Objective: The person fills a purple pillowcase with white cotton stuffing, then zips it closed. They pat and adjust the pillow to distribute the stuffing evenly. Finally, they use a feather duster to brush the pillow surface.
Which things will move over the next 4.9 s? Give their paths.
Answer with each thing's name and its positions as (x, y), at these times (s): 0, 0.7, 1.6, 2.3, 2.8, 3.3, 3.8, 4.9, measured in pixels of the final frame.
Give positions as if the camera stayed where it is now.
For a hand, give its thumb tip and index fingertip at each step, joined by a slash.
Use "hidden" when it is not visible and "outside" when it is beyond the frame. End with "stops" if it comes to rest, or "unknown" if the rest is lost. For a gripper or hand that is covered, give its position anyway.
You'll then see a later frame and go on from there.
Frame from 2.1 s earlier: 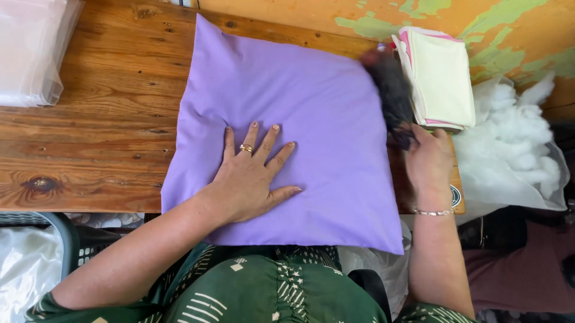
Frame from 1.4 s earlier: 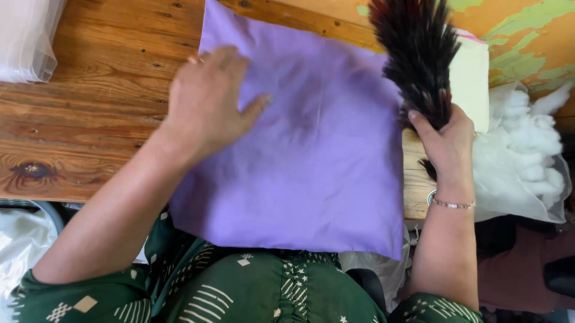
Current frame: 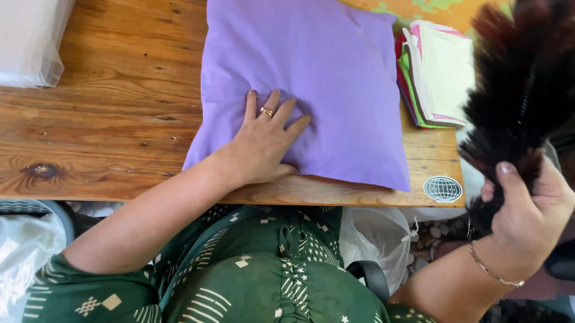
purple pillow: (301, 92) (273, 119) (267, 118) (272, 118) (262, 119) (265, 121) (255, 118) (252, 113)
dark feather duster: (514, 108) (350, 90) (348, 49) (284, 92) (341, 89) (341, 91) (302, 121) (334, 132)
left hand: (288, 162)/(300, 116) (297, 119)/(283, 80) (306, 132)/(278, 53) (291, 115)/(268, 103) (310, 63)/(301, 36) (218, 42)/(204, 26) (266, 129)/(250, 94) (256, 126)/(239, 87)
right hand: (499, 163)/(504, 166) (381, 124)/(372, 109) (372, 87)/(368, 67) (327, 121)/(314, 101) (358, 140)/(359, 115) (359, 142)/(358, 120) (340, 169)/(331, 143) (366, 193)/(361, 166)

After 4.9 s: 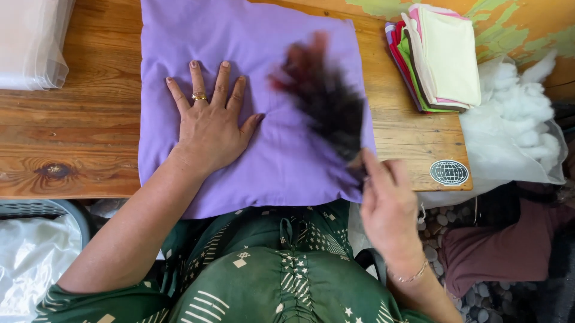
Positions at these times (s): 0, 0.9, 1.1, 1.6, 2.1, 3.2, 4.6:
purple pillow: (254, 106) (260, 105) (263, 111) (286, 139) (291, 142) (272, 80) (271, 123)
dark feather duster: (337, 121) (328, 77) (387, 64) (338, 80) (392, 72) (409, 96) (336, 96)
left hand: (259, 119)/(240, 81) (300, 152)/(291, 111) (309, 160)/(299, 117) (285, 90)/(261, 48) (261, 73)/(248, 61) (318, 170)/(311, 103) (323, 179)/(309, 123)
right hand: (371, 180)/(365, 153) (366, 105)/(353, 91) (408, 90)/(404, 74) (371, 114)/(363, 96) (416, 111)/(417, 93) (423, 140)/(427, 122) (376, 124)/(365, 110)

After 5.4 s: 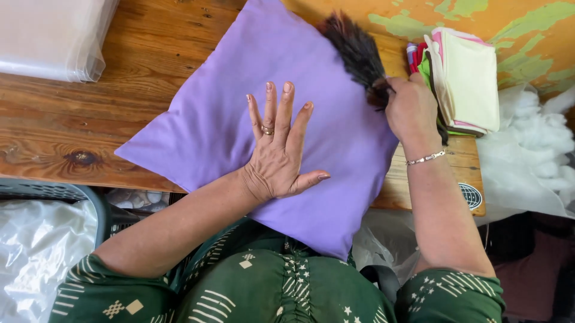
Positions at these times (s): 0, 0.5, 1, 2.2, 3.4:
purple pillow: (279, 130) (274, 129) (275, 124) (279, 130) (267, 113)
dark feather duster: (367, 70) (303, 55) (299, 138) (421, 130) (415, 91)
left hand: (331, 178)/(311, 104) (328, 177)/(308, 111) (328, 177)/(309, 114) (289, 95)/(250, 26) (307, 170)/(289, 119)
right hand: (390, 90)/(389, 78) (338, 73)/(325, 68) (342, 162)/(326, 139) (435, 172)/(434, 156) (422, 120)/(423, 110)

